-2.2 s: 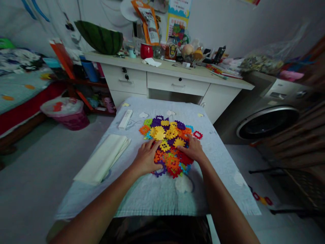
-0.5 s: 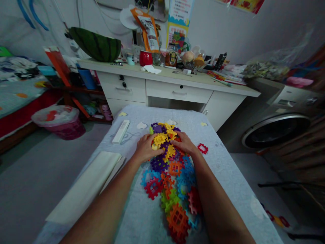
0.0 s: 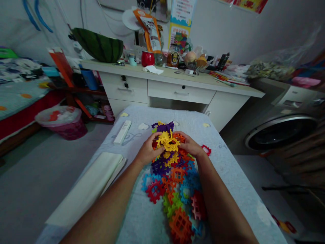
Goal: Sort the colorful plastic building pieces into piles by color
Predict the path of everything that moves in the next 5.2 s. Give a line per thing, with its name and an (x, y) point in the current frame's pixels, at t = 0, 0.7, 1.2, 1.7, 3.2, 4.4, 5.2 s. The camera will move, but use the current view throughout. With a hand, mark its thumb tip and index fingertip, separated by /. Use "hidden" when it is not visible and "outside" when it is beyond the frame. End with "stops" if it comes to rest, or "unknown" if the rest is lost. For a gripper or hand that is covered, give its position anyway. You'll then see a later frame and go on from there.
pile of colorful plastic building pieces: (173, 169) (173, 170) (173, 172) (171, 172) (173, 175) (172, 179) (174, 180)
left hand: (164, 148)/(162, 135) (155, 139)/(150, 133) (167, 159)/(164, 137) (158, 142)/(161, 136) (158, 139)/(158, 134) (154, 140)/(155, 140) (165, 148)/(163, 140)
right hand: (175, 146)/(172, 135) (189, 144)/(193, 140) (176, 151)/(177, 138) (170, 145)/(168, 136) (179, 134)/(180, 129) (181, 153)/(179, 145) (195, 192)/(194, 163)

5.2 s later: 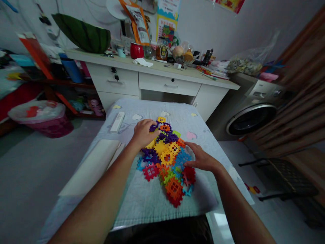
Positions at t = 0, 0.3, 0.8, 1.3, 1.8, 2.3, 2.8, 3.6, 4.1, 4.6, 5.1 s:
pile of colorful plastic building pieces: (168, 156) (167, 156) (165, 154) (166, 155) (164, 148) (163, 143) (161, 143) (160, 141) (160, 137) (160, 140) (160, 140)
left hand: (159, 132)/(157, 126) (158, 155)/(155, 134) (159, 149)/(159, 135) (160, 184)/(165, 150) (163, 173)/(166, 150) (165, 149)/(164, 134) (156, 149)/(147, 129) (157, 160)/(155, 139) (164, 137)/(158, 123) (150, 167)/(146, 142) (149, 163)/(152, 153)
right hand: (184, 163)/(183, 142) (176, 156)/(178, 137) (173, 144)/(168, 128) (188, 188)/(184, 153) (182, 167)/(181, 147) (174, 140)/(174, 133) (175, 156)/(179, 137) (165, 164)/(167, 148) (165, 135)/(169, 124) (186, 161)/(185, 147) (189, 166)/(185, 161)

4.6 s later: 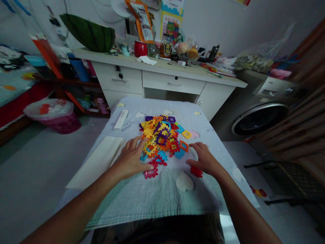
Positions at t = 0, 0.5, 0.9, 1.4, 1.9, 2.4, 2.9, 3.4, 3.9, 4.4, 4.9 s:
small yellow plastic piece: hidden hidden hidden hidden hidden hidden hidden hidden hidden (171, 129) (185, 117)
red plastic square piece: (197, 171) (195, 167) (179, 137) hidden hidden hidden hidden hidden hidden hidden hidden
left hand: (152, 164)/(148, 140) (151, 161)/(154, 151) (152, 139)/(152, 133) (156, 133)/(150, 123) (163, 131)/(167, 120) (154, 124)/(150, 116) (152, 128)/(151, 124) (146, 125)/(145, 120) (147, 126)/(146, 123) stops
right hand: (188, 160)/(188, 146) (191, 165)/(187, 160) (177, 141)/(175, 139) (166, 128)/(168, 124) (175, 126)/(174, 119) (171, 128)/(170, 126) (168, 130)/(170, 125) (172, 128)/(170, 126) (170, 131)/(170, 125) (174, 128)/(174, 126) (188, 118)/(189, 118)

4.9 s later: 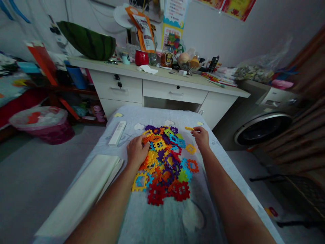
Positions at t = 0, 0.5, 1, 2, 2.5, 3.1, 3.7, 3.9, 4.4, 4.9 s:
small yellow plastic piece: (189, 129) (191, 122) stops
lime green plastic window piece: (173, 134) (173, 134) (173, 134) (169, 131) (171, 133) (197, 128) (198, 131) stops
right hand: (193, 131)/(193, 130) (192, 126)/(192, 122) (188, 127)/(189, 124) (170, 133)/(168, 130) (173, 130)/(169, 129) (202, 128)/(199, 127) (197, 134)/(199, 128) (194, 133)/(197, 128) (182, 141)/(179, 135) (180, 140)/(175, 137)

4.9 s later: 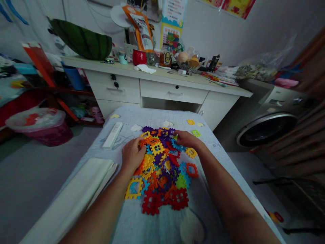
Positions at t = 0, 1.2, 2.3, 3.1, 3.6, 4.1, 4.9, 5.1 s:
light blue plastic frame piece: (175, 142) (196, 141) (205, 146) stops
yellow plastic frame piece: (191, 152) (191, 152) (191, 152) (189, 150) (185, 146) (180, 145) (173, 144) hidden
right hand: (179, 142)/(174, 139) (194, 140)/(196, 138) (203, 149)/(204, 143) (190, 156)/(188, 147) (185, 152)/(184, 145) (182, 150)/(182, 143) (176, 149)/(173, 144) (170, 152)/(166, 146)

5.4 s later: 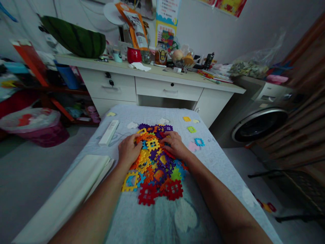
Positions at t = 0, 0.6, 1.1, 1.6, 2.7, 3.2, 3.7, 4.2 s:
orange plastic piece: (164, 141) (170, 136) (207, 157) (206, 156) (210, 156) stops
orange plastic frame piece: (187, 164) (187, 164) (187, 164) (187, 164) (207, 156) (207, 157) (208, 157) (210, 158)
right hand: (163, 147)/(160, 143) (173, 141)/(173, 139) (209, 162)/(207, 159) (207, 161)/(206, 160) (214, 160)/(210, 158) (217, 160)/(212, 157) (198, 158)/(194, 155) (185, 161)/(178, 156)

